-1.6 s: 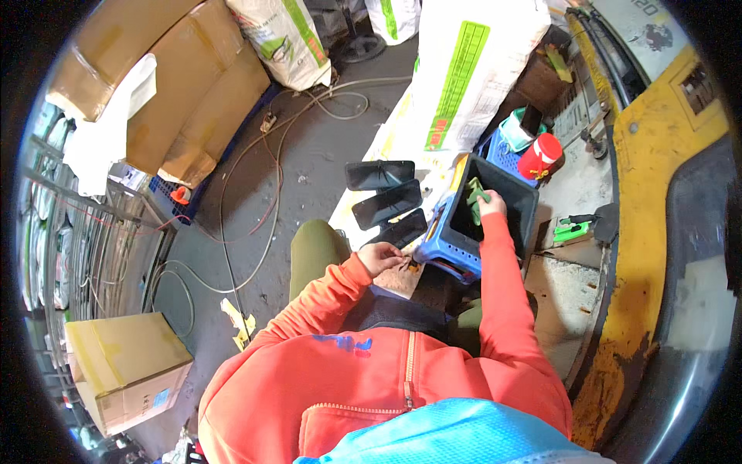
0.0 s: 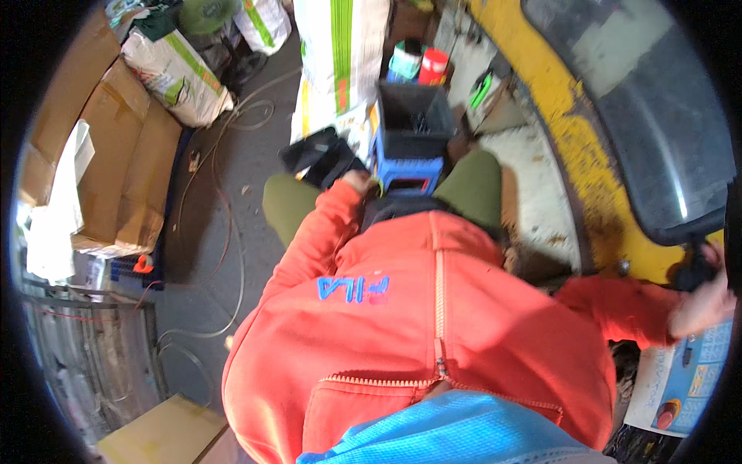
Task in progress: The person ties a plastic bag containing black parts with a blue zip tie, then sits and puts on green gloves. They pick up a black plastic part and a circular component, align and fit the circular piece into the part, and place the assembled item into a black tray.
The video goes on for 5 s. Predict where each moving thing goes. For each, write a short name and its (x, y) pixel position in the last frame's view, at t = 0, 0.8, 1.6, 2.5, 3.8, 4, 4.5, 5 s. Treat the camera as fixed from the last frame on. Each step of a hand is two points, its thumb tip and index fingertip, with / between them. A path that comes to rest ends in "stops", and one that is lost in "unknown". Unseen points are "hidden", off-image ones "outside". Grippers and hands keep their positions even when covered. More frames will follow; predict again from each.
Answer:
black molded plastic part: hidden hidden hidden hidden hidden hidden (704, 110) (683, 95)
green work glove: hidden hidden (427, 157) (415, 141) (413, 94) (341, 149) (308, 183) (273, 147)
left hand: (376, 181)/(370, 186) (367, 179)/(364, 181) (425, 148)/(424, 145) (405, 119)/(405, 117) (404, 87)/(416, 90) (331, 144)/(337, 143) (293, 182)/(301, 186) (272, 153)/(278, 155)

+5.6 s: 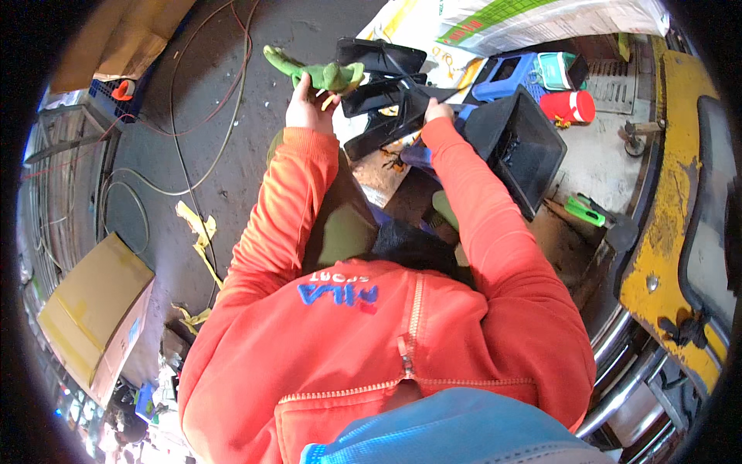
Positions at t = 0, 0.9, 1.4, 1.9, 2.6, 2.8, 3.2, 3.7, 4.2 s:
yellow sliding machine door with window: (696, 220) (695, 232) (686, 262) (643, 333) (597, 330) stops
green work glove: (315, 73) (352, 74) (347, 74) (349, 74) (441, 176) (482, 253) (490, 205) (486, 170) (471, 176)
left hand: (302, 75)/(314, 75) (342, 69)/(350, 69) (335, 70)/(347, 70) (343, 67)/(356, 69) (414, 192)/(430, 176) (452, 260)/(475, 250) (452, 175)/(482, 164) (483, 174)/(474, 158) (470, 175)/(478, 168)

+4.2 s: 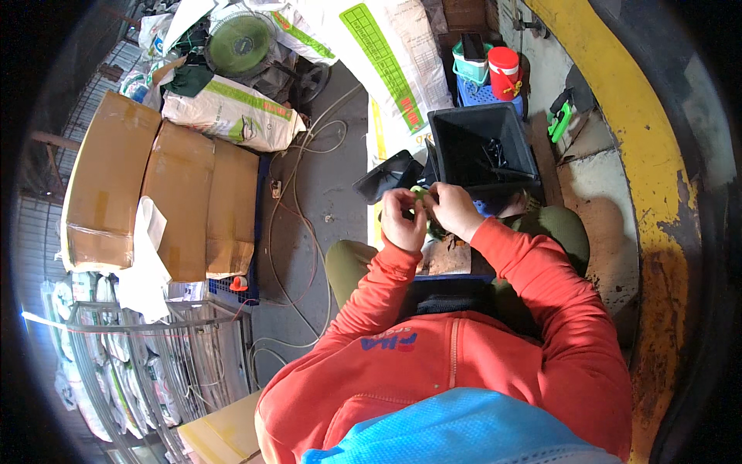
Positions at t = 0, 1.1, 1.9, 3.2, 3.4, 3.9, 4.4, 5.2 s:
green work glove: (420, 203) hidden (426, 142) (316, 158) (364, 161) (384, 168) (388, 165) (316, 226)
left hand: (415, 203)/(408, 195) (440, 198)/(446, 194) (409, 118)/(431, 97) (283, 155)/(292, 134) (314, 147)/(333, 118) (357, 143)/(376, 122) (349, 142)/(375, 114) (238, 268)/(220, 210)
right hand: (426, 196)/(432, 196) (420, 180)/(427, 186) (411, 198)/(422, 195) (399, 296)/(402, 286) (397, 258)/(400, 243) (418, 214)/(417, 198) (424, 213)/(432, 212) (412, 260)/(391, 247)

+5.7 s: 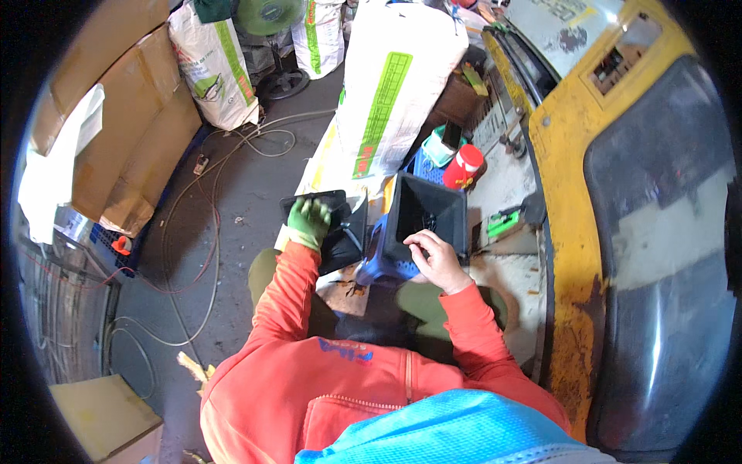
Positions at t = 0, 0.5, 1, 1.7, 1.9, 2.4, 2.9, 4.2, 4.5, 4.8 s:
green work glove: hidden hidden hidden hidden hidden hidden hidden (439, 279) (444, 275) (451, 269)
left hand: (304, 195)/(315, 195) (326, 186)/(335, 188) (324, 190)/(333, 192) (331, 182)/(346, 186) (331, 179)/(345, 177) (331, 187)/(340, 190) (338, 196)/(347, 200) (340, 302)/(343, 300) (359, 300)/(355, 293) (373, 277)/(363, 274)
right hand: (415, 241)/(412, 238) (428, 30)/(443, 18) outside (444, 58)/(446, 43) (449, 172)/(446, 173) (414, 246)/(417, 245) (405, 250)/(408, 250) (432, 342)/(431, 347) (448, 281)/(447, 284) (452, 269)/(453, 271)

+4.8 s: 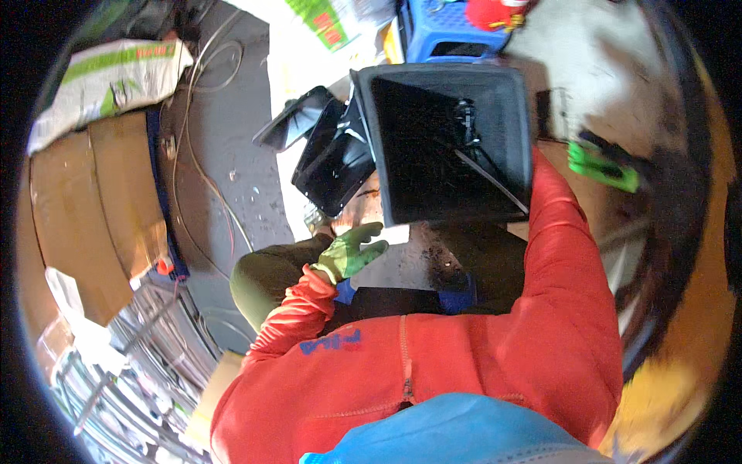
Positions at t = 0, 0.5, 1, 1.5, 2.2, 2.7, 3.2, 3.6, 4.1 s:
green work glove: (510, 173) (526, 165) (546, 156) (424, 391) (392, 403) (376, 446) (364, 413) (400, 426) outside
left hand: (384, 247)/(376, 228) (389, 256)/(380, 243) (396, 268)/(394, 239) (397, 380)/(414, 358) (376, 363)/(385, 356) (403, 414)/(407, 406) (430, 421)/(445, 411) (431, 420)/(436, 415) (413, 434)/(415, 432)
right hand: (512, 146)/(515, 148) (520, 150)/(521, 150) (552, 152)/(550, 149) (487, 333)/(463, 342) (397, 374)/(397, 376) (425, 401)/(388, 401) (355, 320)/(320, 328) (409, 313)/(351, 349) (400, 412)/(308, 424)

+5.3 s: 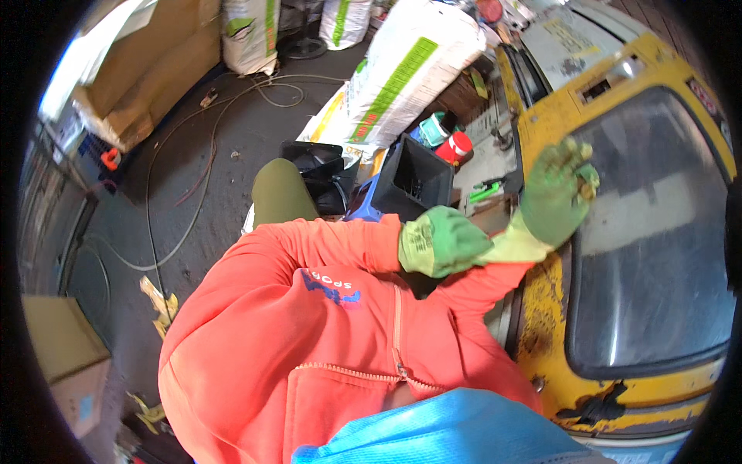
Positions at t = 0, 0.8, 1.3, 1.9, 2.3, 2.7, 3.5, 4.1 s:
black molded plastic part: (333, 190) (333, 190) (333, 190) (333, 190) (333, 190) (333, 190) (333, 190) (351, 167)
left hand: (470, 256)/(485, 241) (454, 150)/(451, 127) (448, 207)/(452, 196) (449, 235)/(452, 220) (460, 219)/(466, 202) (438, 277)/(465, 271) (307, 182)/(300, 181) (340, 172)/(342, 168)
right hand: (599, 194)/(595, 180) (517, 183)/(445, 140) (483, 156)/(469, 141) (465, 136)/(455, 127) (560, 224)/(569, 177) (564, 330)/(582, 331) (422, 222)/(424, 221) (412, 212)/(411, 209)

